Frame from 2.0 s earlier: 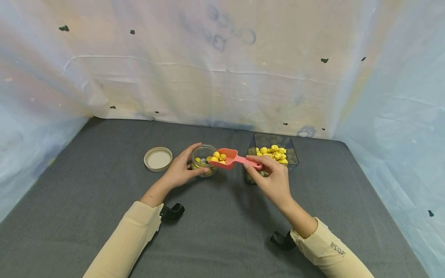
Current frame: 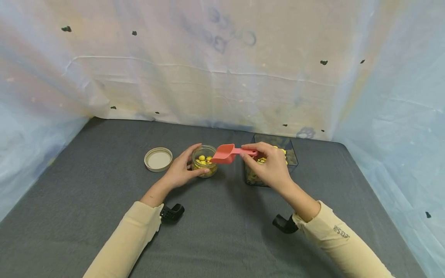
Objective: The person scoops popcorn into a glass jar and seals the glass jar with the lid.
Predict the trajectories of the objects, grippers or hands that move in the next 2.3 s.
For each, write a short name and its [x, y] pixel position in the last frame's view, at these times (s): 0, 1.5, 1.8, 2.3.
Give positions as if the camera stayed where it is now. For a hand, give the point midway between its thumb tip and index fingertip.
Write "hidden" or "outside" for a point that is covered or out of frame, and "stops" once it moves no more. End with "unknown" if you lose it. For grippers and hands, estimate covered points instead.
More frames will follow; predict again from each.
pink plastic scoop: [229, 154] [232, 163] [235, 158] [243, 149]
right hand: [240, 152] [247, 173] [251, 171] [261, 166]

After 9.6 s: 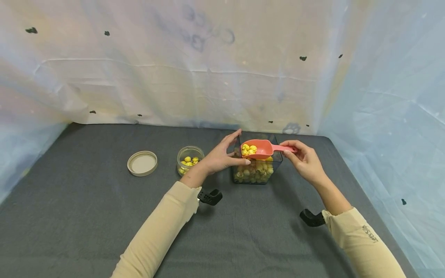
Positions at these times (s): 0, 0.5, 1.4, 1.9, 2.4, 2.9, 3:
pink plastic scoop: [264, 149] [264, 149] [262, 148] [258, 148] [251, 149] [241, 149] [238, 149]
scoopful of yellow popcorn: [249, 150] [252, 148] [251, 145] [246, 145] [239, 146] [230, 146] [228, 146]
left hand: [242, 144] [242, 146] [233, 150] [225, 152] [217, 151] unknown
right hand: [280, 149] [281, 150] [282, 153] [279, 157] [272, 158] [261, 158] [259, 158]

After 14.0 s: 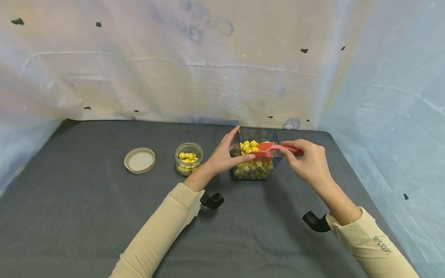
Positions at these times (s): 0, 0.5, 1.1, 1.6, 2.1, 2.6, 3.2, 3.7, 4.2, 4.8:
pink plastic scoop: [268, 149] [262, 149] [261, 146] [264, 144] [268, 144] [272, 144] [270, 143] [264, 142] [254, 144] [244, 145]
scoopful of yellow popcorn: [250, 147] [248, 144] [247, 139] [249, 138] [254, 140] [261, 140] [259, 139] [253, 138] [242, 139] [233, 141]
right hand: [279, 148] [273, 151] [275, 149] [281, 151] [287, 154] [291, 154] [290, 154] [284, 154] [275, 155] [264, 155]

